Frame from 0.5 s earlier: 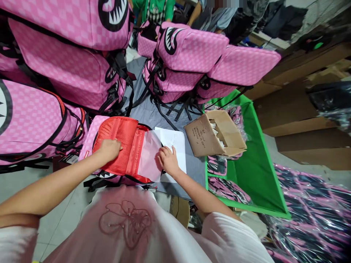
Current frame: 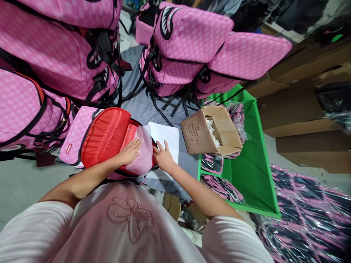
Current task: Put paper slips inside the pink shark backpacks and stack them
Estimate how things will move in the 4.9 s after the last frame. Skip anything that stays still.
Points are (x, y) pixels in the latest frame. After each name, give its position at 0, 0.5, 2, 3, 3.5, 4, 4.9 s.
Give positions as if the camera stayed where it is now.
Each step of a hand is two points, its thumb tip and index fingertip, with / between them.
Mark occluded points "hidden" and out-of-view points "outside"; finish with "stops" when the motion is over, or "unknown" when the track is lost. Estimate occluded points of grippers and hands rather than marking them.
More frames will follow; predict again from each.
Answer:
pink shark backpack: (105, 141) (104, 146) (105, 144) (106, 143) (106, 141) (113, 144) (111, 145)
left hand: (138, 154)/(141, 144) (137, 152)/(140, 143) (145, 170)/(148, 161) (140, 173)/(135, 173) (145, 177)/(143, 173) (120, 167)/(121, 172) (118, 167)/(123, 167)
right hand: (155, 156)/(153, 156) (149, 160)/(146, 155) (155, 159)/(153, 161) (138, 142)/(142, 135) (139, 143)/(142, 136) (147, 154)/(146, 151) unknown

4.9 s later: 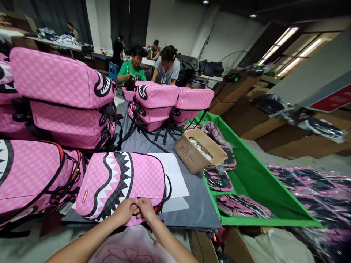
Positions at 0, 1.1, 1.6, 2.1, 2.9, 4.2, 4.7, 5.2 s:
pink shark backpack: (122, 184) (123, 179) (123, 183) (125, 185) (140, 217) (99, 201) (94, 201) (80, 217)
left hand: (132, 206)/(137, 206) (106, 189)/(106, 175) (105, 189)/(106, 175) (105, 190)/(106, 178) (131, 234)/(132, 199) (82, 172)/(88, 164) (68, 177)/(87, 166) (54, 189)/(76, 172)

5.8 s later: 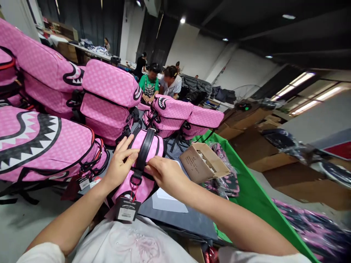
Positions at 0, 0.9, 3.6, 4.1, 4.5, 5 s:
pink shark backpack: (138, 167) (144, 164) hidden hidden (185, 92) (185, 92)
pink shark backpack: (43, 145) (43, 145) (43, 145) (43, 145) (43, 145) (33, 135)
left hand: (139, 153)/(143, 152) (150, 142)/(146, 141) (135, 170)/(138, 160) (136, 172)/(137, 161) (130, 165)/(132, 158) (50, 163)/(37, 154)
right hand: (149, 168)/(151, 173) (179, 154)/(176, 143) unknown

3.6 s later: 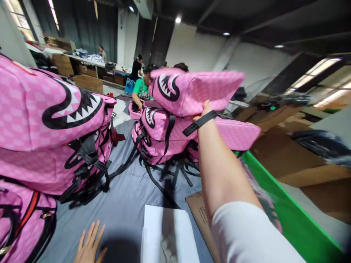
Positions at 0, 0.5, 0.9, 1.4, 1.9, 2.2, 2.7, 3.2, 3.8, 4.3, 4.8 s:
pink shark backpack: (19, 219) (19, 219) (19, 219) outside outside outside outside outside outside outside outside
thin white paper sheet: (169, 235) (169, 235) (169, 235) (169, 235) (169, 235) (169, 235) (169, 235) (169, 235) (169, 235) (169, 235) (167, 249)
left hand: (101, 244)/(104, 226) (102, 251)/(105, 225) outside/(81, 239) outside unknown

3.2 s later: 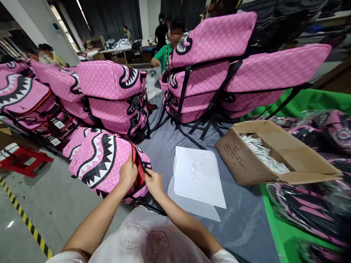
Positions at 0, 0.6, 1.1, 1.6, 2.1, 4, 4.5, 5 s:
pink shark backpack: (109, 164) (101, 151) (99, 153) (103, 150) (105, 152) (53, 201) hidden hidden
left hand: (133, 161)/(130, 153) (101, 137)/(98, 130) unknown
right hand: (146, 174)/(141, 172) (131, 154)/(129, 151) (138, 153)/(137, 151) (197, 174)/(201, 173) (198, 176)/(200, 175) (73, 187)/(82, 166) (150, 156)/(148, 153) (220, 178)/(226, 179)

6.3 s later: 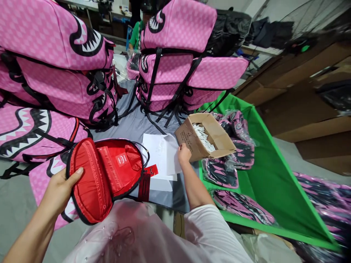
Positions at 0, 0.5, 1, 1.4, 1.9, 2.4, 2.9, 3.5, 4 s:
pink shark backpack: (93, 179) (98, 176) (99, 175) (101, 174) (95, 178) (78, 182) (65, 182) (70, 178) (69, 176)
thin white paper sheet: (166, 153) (164, 153) (163, 152) (166, 152) (170, 152) (149, 154) (130, 160) stops
left hand: (87, 168)/(86, 164) (89, 167)/(87, 164) (91, 166)/(88, 162) (93, 164)/(90, 162) (90, 165)/(88, 163) (84, 167)/(88, 164) (76, 168)/(83, 165) (72, 167)/(79, 163) (73, 166)/(81, 162)
right hand: (180, 147)/(180, 147) (180, 151)/(178, 151) (176, 152)/(174, 152) (175, 148)/(175, 147) (178, 145)/(177, 139) (127, 160)/(126, 147) (111, 163)/(111, 155) (118, 160)/(116, 157) (120, 171)/(112, 159)

